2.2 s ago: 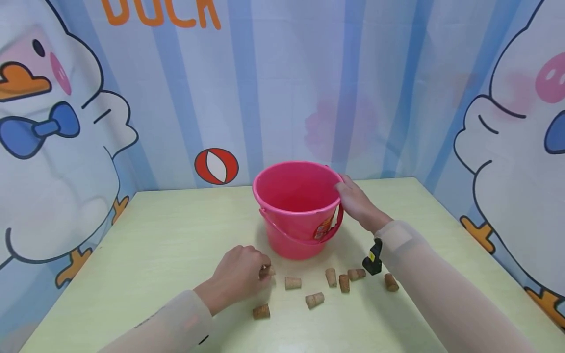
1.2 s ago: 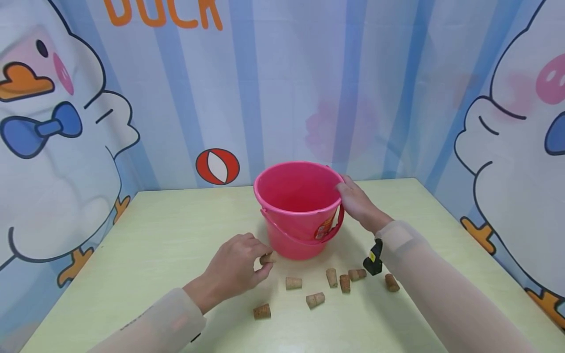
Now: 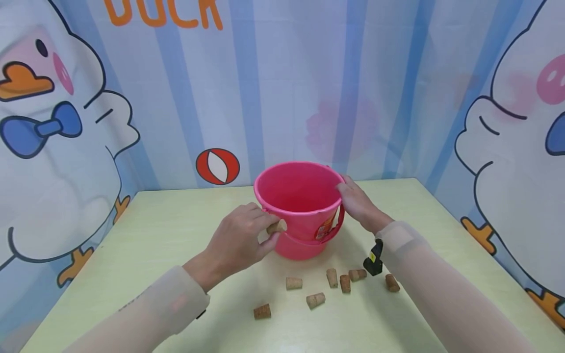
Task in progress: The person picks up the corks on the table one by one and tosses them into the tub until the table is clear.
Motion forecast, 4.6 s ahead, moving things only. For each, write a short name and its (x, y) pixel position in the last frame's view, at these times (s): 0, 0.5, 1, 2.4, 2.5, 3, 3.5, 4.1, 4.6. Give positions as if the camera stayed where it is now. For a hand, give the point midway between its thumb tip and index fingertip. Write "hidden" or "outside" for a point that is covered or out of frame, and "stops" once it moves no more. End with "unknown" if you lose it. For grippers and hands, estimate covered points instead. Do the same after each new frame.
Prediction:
light tan cork: (276, 227) (281, 214) (289, 202) (297, 207) hidden hidden hidden hidden hidden
left hand: (282, 228) (284, 217) (289, 206) (296, 201) (296, 200) (295, 200) (291, 207) (285, 217) (283, 226)

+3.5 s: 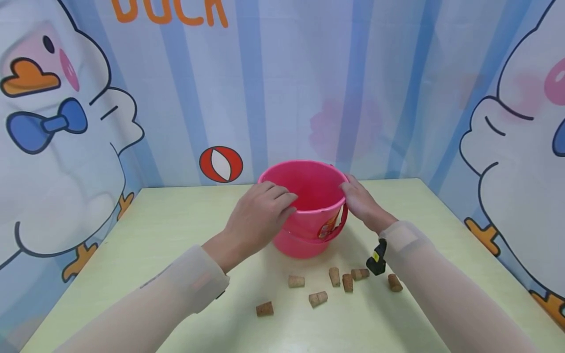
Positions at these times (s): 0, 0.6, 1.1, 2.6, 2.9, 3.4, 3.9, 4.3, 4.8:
left hand: (294, 205) (289, 216) (286, 224) (275, 263) (273, 269) (267, 293) (264, 301) stops

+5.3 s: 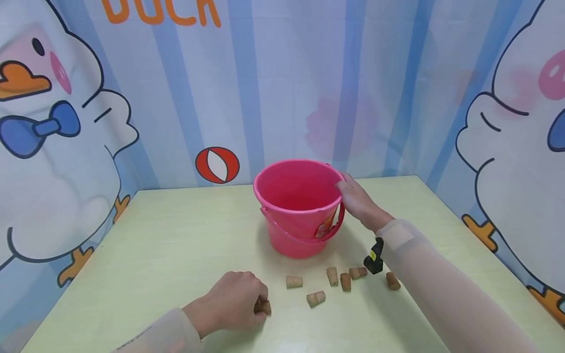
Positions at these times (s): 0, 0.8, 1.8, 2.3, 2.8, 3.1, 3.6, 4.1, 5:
dark brown cork: (263, 307) (273, 287) (283, 258) (286, 241) (292, 223) (294, 215) (295, 203) (294, 195) (296, 205)
left hand: (264, 303) (275, 286) (287, 257) (292, 239) (294, 225) (295, 217) (295, 206) (295, 199) (294, 200)

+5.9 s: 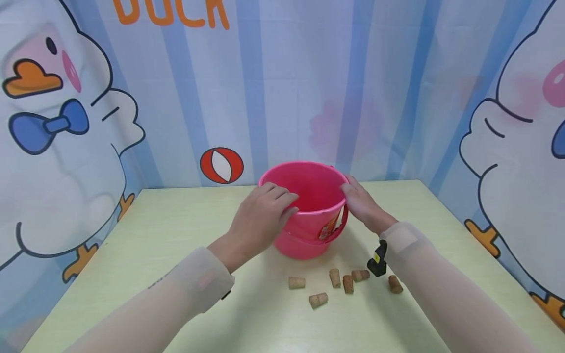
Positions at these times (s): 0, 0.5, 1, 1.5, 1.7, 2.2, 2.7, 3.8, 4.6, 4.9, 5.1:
left hand: (296, 204) (299, 216) (302, 226) (303, 237) (303, 240) (300, 246) (298, 257) (297, 276) stops

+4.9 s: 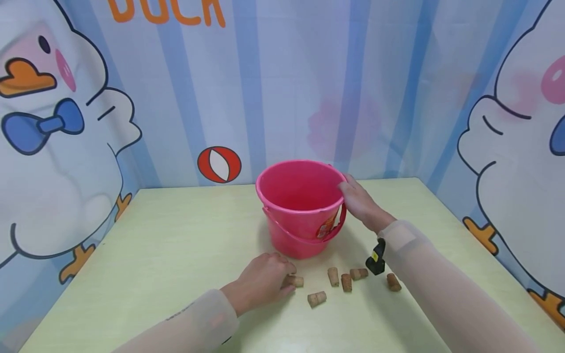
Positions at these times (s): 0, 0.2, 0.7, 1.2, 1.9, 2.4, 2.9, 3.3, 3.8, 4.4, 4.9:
pale beige cork: (296, 281) (296, 281) (294, 280) (292, 279) (296, 271) (296, 258) (296, 245) (295, 234) (295, 220) (294, 205) (297, 197)
left hand: (291, 276) (291, 277) (291, 276) (291, 273) (295, 268) (298, 256) (297, 244) (295, 235) (292, 221) (292, 207) (294, 200)

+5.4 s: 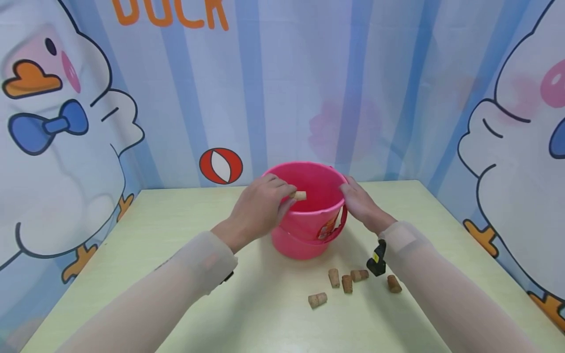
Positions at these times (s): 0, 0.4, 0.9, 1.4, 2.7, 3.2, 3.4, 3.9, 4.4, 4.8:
left hand: (295, 199) (294, 199) (295, 197) (295, 202) (297, 227) (299, 237) (301, 243) (304, 253) (307, 266) (309, 274)

